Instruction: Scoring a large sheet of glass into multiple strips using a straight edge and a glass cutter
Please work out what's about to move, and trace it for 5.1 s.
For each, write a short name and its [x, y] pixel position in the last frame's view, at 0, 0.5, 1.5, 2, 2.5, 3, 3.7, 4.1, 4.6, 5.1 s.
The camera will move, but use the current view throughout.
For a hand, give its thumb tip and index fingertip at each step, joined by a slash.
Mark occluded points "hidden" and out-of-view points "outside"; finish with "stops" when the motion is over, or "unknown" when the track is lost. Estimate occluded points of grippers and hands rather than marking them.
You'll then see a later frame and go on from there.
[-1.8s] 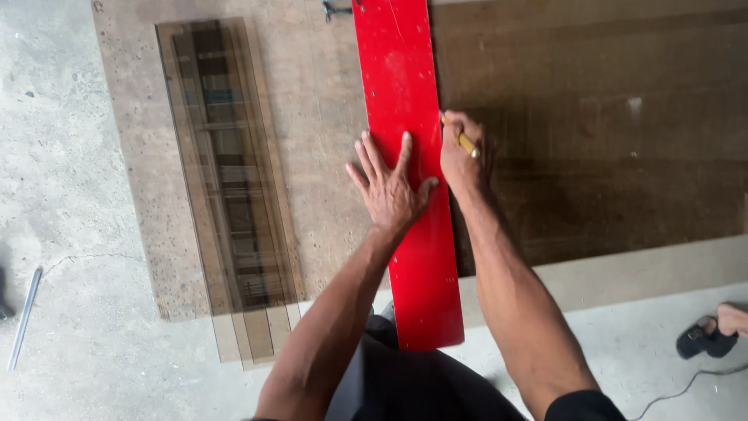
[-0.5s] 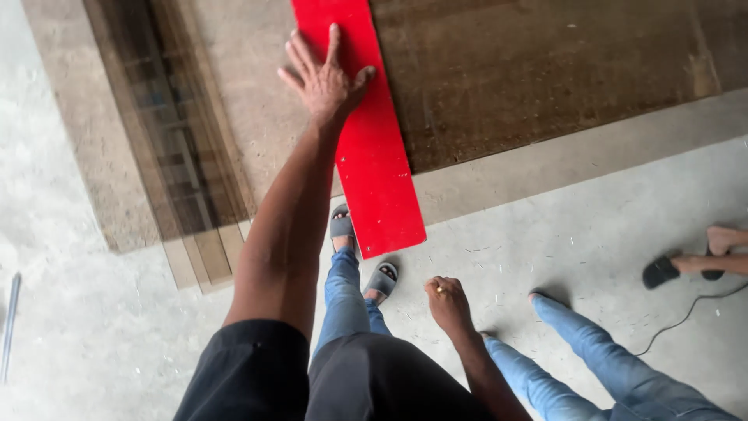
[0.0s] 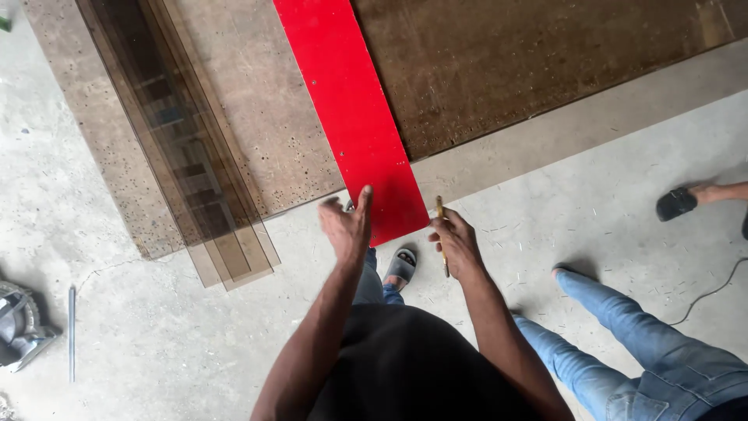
red straight edge board: [348, 99] [342, 99] [336, 88] [236, 107] [208, 134] [295, 114] [365, 63] [384, 42] [388, 36] [388, 36]
yellow glass cutter: [443, 236] [432, 218] [434, 223] [435, 226] [439, 258] [459, 288] [536, 260] [538, 144] [622, 59] [625, 161]
left hand: [372, 188]/[345, 197] [397, 182]/[386, 190] [383, 201]/[371, 212] [311, 218]/[302, 226] [261, 236]/[251, 252] [318, 200]/[325, 209] [381, 80]/[323, 39] [413, 73]/[366, 19] [504, 114]/[529, 144] [510, 131]/[516, 141]
right hand: [435, 220]/[435, 211] [451, 189]/[428, 196] [453, 193]/[426, 200] [455, 194]/[427, 207] [450, 228]/[429, 241] [456, 260]/[447, 271] [528, 246]/[524, 243] [547, 127]/[531, 135] [679, 37]/[647, 24] [618, 151]/[559, 131]

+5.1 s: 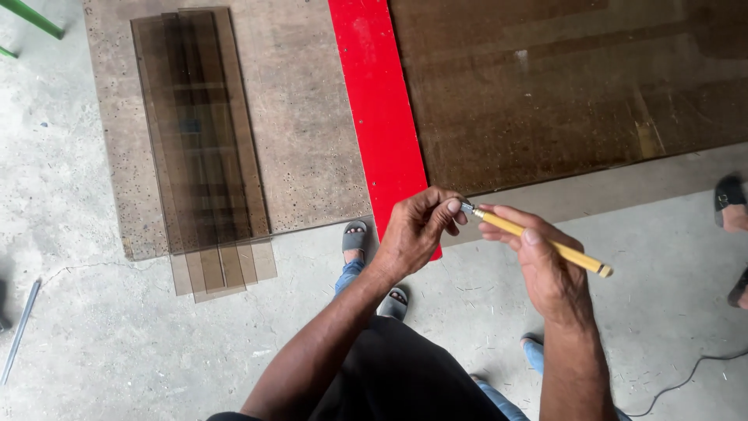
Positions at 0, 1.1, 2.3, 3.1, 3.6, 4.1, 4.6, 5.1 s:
red straight edge board: [381, 115] [381, 103] [383, 108] [392, 139] [386, 140] [378, 136] [376, 136] [377, 127]
yellow glass cutter: [538, 239] outside [418, 58] [459, 269] [452, 292] [441, 259] [439, 251] [441, 250]
left hand: [458, 201]/[464, 210] [391, 93]/[362, 50] [390, 94]/[365, 52] [390, 89]/[360, 63] [390, 89]/[353, 61] [415, 208]/[399, 223] [413, 219]/[398, 230] [413, 220]/[398, 231]
right hand: [531, 230]/[494, 208] outside [411, 49]/[402, 47] [457, 257]/[447, 243] [441, 293]/[445, 298] [446, 248]/[439, 245] [455, 230]/[437, 236] [457, 234]/[439, 239]

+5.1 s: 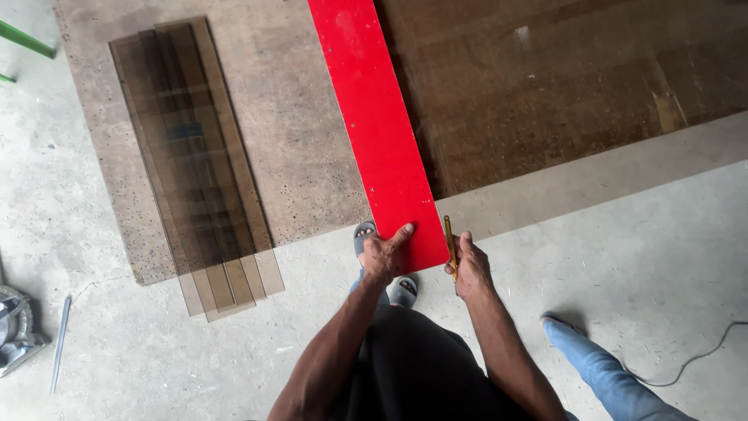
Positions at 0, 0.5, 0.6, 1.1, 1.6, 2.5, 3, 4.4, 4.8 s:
red straight edge board: [376, 126] [310, 128] [305, 131] [363, 135] [415, 113] [415, 113] [415, 113] [428, 109] [427, 110]
yellow glass cutter: [451, 250] [451, 258] [453, 258] [483, 312] [567, 321] [628, 155] [645, 233] outside outside
left hand: [418, 226]/[404, 237] [356, 231]/[343, 246] [344, 233]/[332, 252] [384, 233]/[376, 258] [444, 219]/[398, 221] [516, 170]/[530, 190] [549, 205]/[550, 205] [433, 91]/[403, 61] [434, 93]/[407, 61]
right hand: [466, 233]/[449, 239] [466, 234]/[445, 239] [466, 235]/[446, 243] [481, 291]/[471, 308] [568, 297]/[548, 308] [661, 147]/[642, 136] [638, 213]/[589, 204] outside outside

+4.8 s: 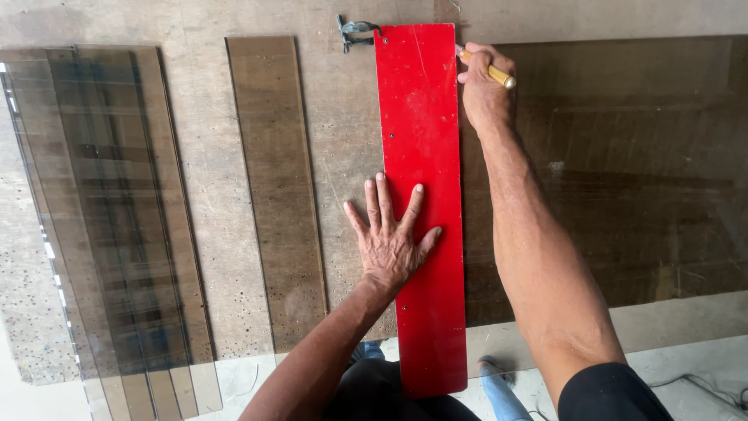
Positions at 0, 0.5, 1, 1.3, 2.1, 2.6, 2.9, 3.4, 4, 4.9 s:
red straight edge board: [425, 205] [423, 204] [423, 234] [423, 246] [416, 255] [414, 250] [415, 248] [415, 295] [304, 291] [477, 283]
yellow glass cutter: [486, 68] [481, 154] [488, 388] outside [462, 378] [461, 372] [462, 368] [459, 366] [459, 358] outside
tinted glass strip: hidden hidden hidden hidden hidden hidden hidden [441, 271] [383, 250] [294, 219]
left hand: [442, 227]/[420, 186] [441, 228]/[419, 187] [446, 236]/[417, 187] [451, 242]/[417, 190] [458, 374]/[423, 353] [443, 357]/[419, 351] [441, 357]/[414, 350] [438, 404]/[411, 392] [319, 381]/[302, 389] [451, 353]/[420, 364]
right hand: [482, 56]/[464, 49] [478, 139]/[463, 135] [491, 378]/[479, 363] [490, 418]/[484, 416] [464, 374]/[461, 358] [478, 356]/[459, 353] [479, 356]/[460, 353] [478, 353]/[456, 348] [479, 344]/[456, 339] outside

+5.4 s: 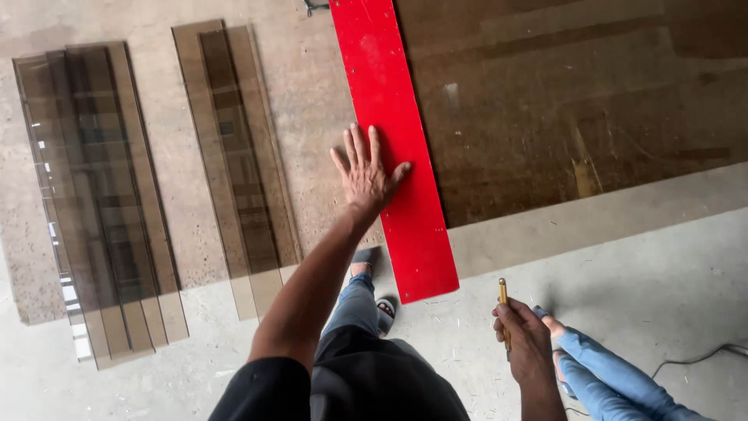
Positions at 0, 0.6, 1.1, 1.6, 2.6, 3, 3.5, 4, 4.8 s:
red straight edge board: [393, 140] [397, 155] [397, 155] [397, 155] [391, 120] [389, 114] [397, 146] [408, 179] [394, 174]
yellow glass cutter: [505, 317] [582, 233] [588, 342] [540, 231] [419, 11] [416, 2] [450, 158] [480, 305] [463, 290]
left hand: [409, 162]/[370, 127] [501, 272]/[509, 284] [507, 282]/[511, 285] [395, 163]/[377, 151] [410, 138]/[381, 105] [412, 138]/[382, 106] [412, 143]/[381, 110] [415, 147]/[380, 117] [417, 246]/[378, 246]
right hand: [501, 306]/[496, 298] [606, 232]/[591, 213] [579, 342]/[538, 295] [538, 219]/[504, 199] outside outside/[396, 1] [443, 145]/[432, 138] [480, 295]/[469, 293] [463, 281]/[459, 271]

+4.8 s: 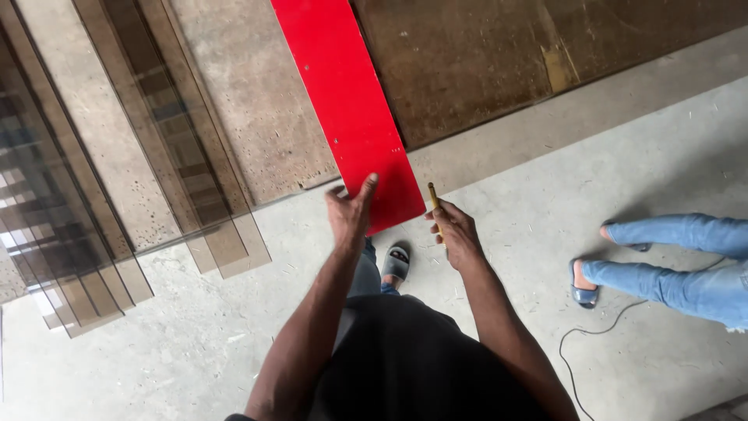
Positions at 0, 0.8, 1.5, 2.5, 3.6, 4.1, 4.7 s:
red straight edge board: [345, 99] [338, 79] [257, 113] [349, 98] [390, 56] stops
yellow glass cutter: [438, 218] [431, 202] [433, 208] [480, 258] [558, 62] [606, 124] [550, 104]
left hand: [377, 173]/[341, 183] [388, 180]/[368, 199] [318, 213]/[305, 223] [358, 185]/[366, 210] [422, 77]/[416, 62] [496, 121]/[500, 120] [431, 43]/[397, 27]
right hand: [437, 208]/[433, 199] [448, 186]/[430, 194] [450, 185]/[426, 192] [483, 234]/[468, 245] [582, 46]/[551, 40] [595, 114]/[541, 106] [542, 84]/[507, 81]

